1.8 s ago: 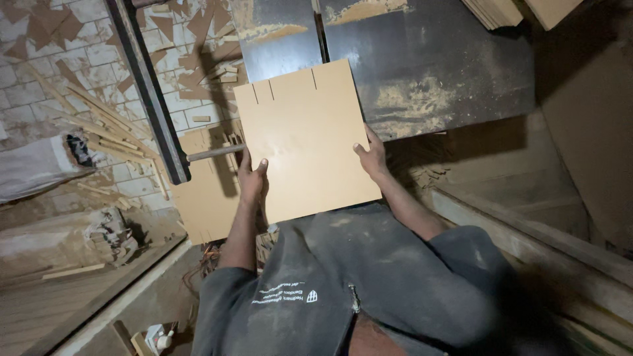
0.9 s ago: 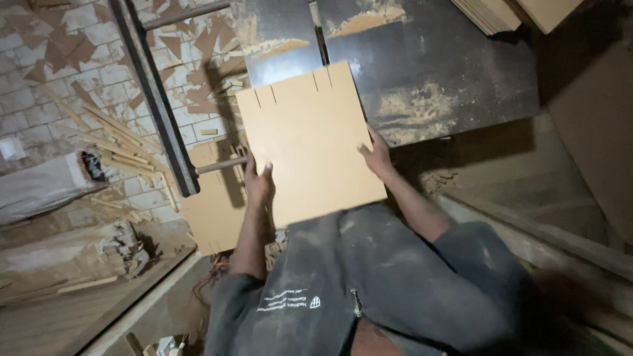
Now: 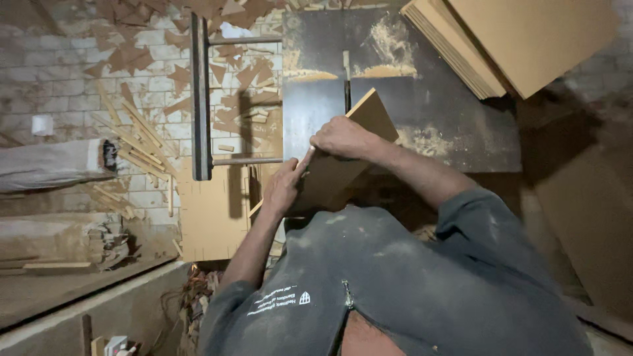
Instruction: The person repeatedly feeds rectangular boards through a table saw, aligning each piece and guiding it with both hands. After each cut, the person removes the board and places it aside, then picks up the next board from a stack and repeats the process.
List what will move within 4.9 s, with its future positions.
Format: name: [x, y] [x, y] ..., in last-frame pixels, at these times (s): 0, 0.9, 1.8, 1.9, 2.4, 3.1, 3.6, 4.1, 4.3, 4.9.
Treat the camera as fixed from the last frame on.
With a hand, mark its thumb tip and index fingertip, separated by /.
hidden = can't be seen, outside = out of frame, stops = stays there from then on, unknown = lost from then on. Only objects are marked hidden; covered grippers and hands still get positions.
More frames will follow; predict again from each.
tan MDF board with edge slots: [334, 158] [361, 149] [376, 165] [377, 162] [376, 142] [368, 170] [366, 146] [365, 166] [345, 175] [328, 163]
left hand: [302, 176]/[312, 150] [319, 173]/[303, 151] [341, 175]/[330, 155] [342, 172]/[329, 153] [343, 153]/[331, 134] [334, 185]/[321, 167] [332, 157]/[317, 139] [328, 175]/[314, 159] [308, 190]/[295, 174] [291, 176]/[280, 158]
right hand: [323, 146]/[324, 144] [408, 164]/[413, 158] [413, 172]/[421, 162] [414, 170]/[421, 160] [414, 151]/[421, 142] [408, 181]/[416, 168] [404, 156]/[414, 145] [400, 180]/[410, 167] [383, 188]/[393, 174] [366, 173]/[376, 159]

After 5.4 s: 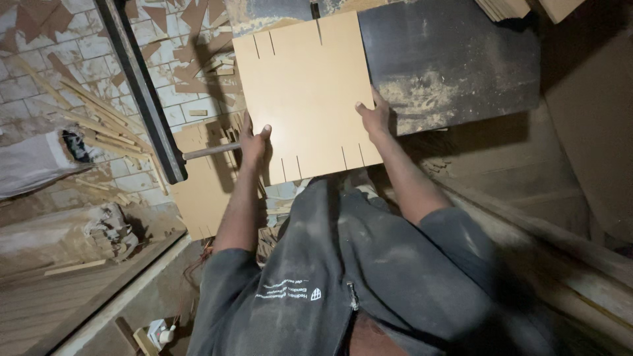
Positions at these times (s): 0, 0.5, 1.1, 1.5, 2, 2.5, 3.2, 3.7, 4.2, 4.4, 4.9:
tan MDF board with edge slots: [309, 101] [310, 145] [303, 135] [300, 122] [297, 110] [313, 97] [319, 124] [326, 121] [327, 119] [340, 104] [386, 129]
left hand: [270, 128]/[249, 109] [272, 172]/[254, 151] [264, 162]/[245, 141] [260, 148]/[240, 125] [258, 137]/[239, 117] [301, 157]/[285, 141] [255, 124]/[215, 98] [254, 123]/[219, 100] [256, 122]/[226, 102] [273, 132]/[239, 106] [332, 150]/[317, 126]
right hand: [356, 103]/[368, 83] [357, 148]/[366, 128] [349, 139]/[359, 119] [345, 121]/[356, 101] [342, 111]/[354, 90] [361, 106]/[367, 69] [368, 125]/[347, 101] [412, 114]/[426, 97] [391, 120]/[397, 107] [405, 122]/[417, 104] [443, 127]/[454, 108]

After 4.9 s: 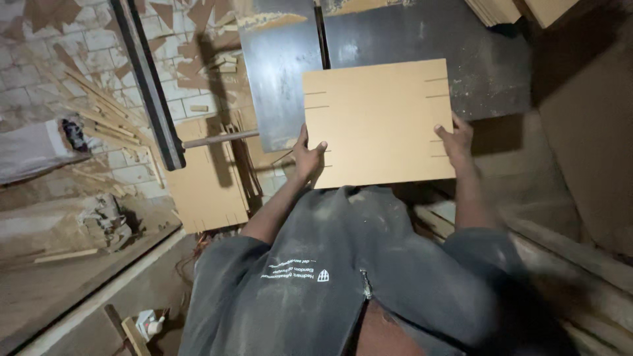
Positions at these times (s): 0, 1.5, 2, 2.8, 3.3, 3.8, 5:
tan MDF board with edge slots: [380, 125] [358, 114] [354, 90] [315, 122] [310, 99] [293, 131] [257, 126]
left hand: [327, 142]/[314, 119] [307, 136]/[289, 116] [302, 110]/[285, 88] [263, 146]/[246, 126] [259, 126]/[246, 103] [243, 156]/[226, 135] [199, 143]/[177, 112]
right hand: [434, 125]/[445, 108] [414, 114]/[426, 94] [410, 88]/[423, 69] [372, 118]/[382, 99] [368, 94]/[378, 73] [352, 124]/[359, 105] [321, 132]/[327, 105]

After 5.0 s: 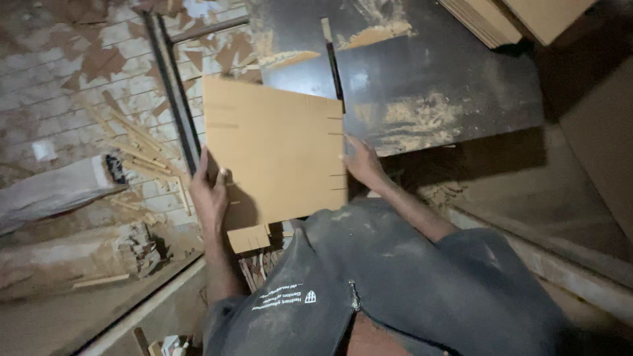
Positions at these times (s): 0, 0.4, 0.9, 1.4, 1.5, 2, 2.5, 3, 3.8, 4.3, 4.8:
tan MDF board with edge slots: [279, 153] [266, 150] [326, 135] [344, 155] [343, 152] [342, 143] [353, 126] [391, 154] [398, 132] [396, 118] [382, 144]
left hand: [227, 170]/[209, 144] [316, 165]/[334, 133] [266, 146]/[211, 134] [280, 164]/[255, 151] [279, 163]/[255, 151] [275, 157]/[259, 148] [287, 161]/[265, 147] [338, 163]/[324, 145] [344, 139]/[329, 121] [341, 126]/[328, 107] [328, 152]/[314, 138]
right hand: [338, 156]/[343, 131] [338, 133]/[331, 126] [400, 132]/[400, 127] [397, 128]/[396, 117] [400, 128]/[401, 113] [394, 128]/[399, 111] [418, 128]/[424, 122] [445, 157]/[457, 139] [454, 133]/[468, 117] [453, 121]/[467, 105] [440, 146]/[453, 131]

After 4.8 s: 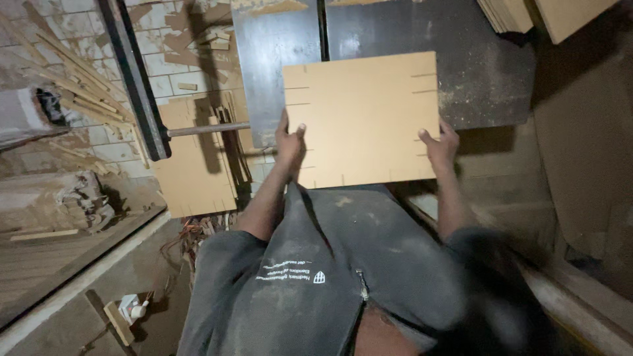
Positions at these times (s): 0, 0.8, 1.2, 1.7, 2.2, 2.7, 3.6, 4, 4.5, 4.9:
tan MDF board with edge slots: [362, 122] [353, 99] [317, 127] [310, 106] [308, 112] [284, 116] [272, 150] [223, 194] [192, 216] [184, 156]
left hand: [304, 125]/[290, 106] [291, 103]/[278, 80] [260, 135]/[246, 116] [249, 114]/[234, 90] [245, 119]/[229, 93] [222, 125]/[206, 100] [206, 183]/[191, 173] [175, 276]/[164, 276] [151, 302]/[146, 300] [182, 216]/[171, 215]
right hand: [421, 131]/[436, 116] [409, 113]/[423, 96] [378, 136]/[388, 117] [367, 116]/[381, 96] [364, 123]/[375, 103] [342, 127]/[351, 107] [320, 152]/[325, 129] [238, 183]/[228, 157] [152, 210]/[135, 192] [256, 174]/[258, 160]

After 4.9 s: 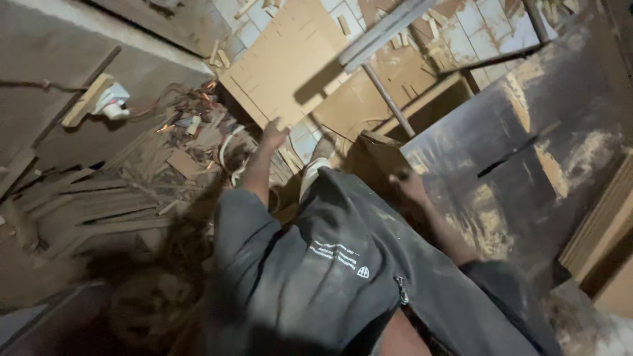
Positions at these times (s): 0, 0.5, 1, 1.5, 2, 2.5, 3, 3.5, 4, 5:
plain tan MDF board: outside outside outside outside outside outside outside outside outside [598, 331]
left hand: [298, 122]/[283, 106] [352, 181]/[342, 168] [369, 210]/[360, 197] [400, 213]/[397, 201] [532, 265]/[529, 257] [551, 222]/[538, 217] [503, 165]/[518, 158] [456, 168]/[479, 140] [467, 173]/[482, 153] [428, 212]/[435, 185]
right hand: [385, 171]/[391, 163] [517, 266]/[517, 271] [610, 312]/[622, 323] [599, 308]/[602, 305] [472, 288]/[474, 285] [460, 279]/[466, 281] [525, 251]/[528, 254] [498, 241]/[512, 242] [493, 240]/[513, 241] [446, 269]/[467, 269]

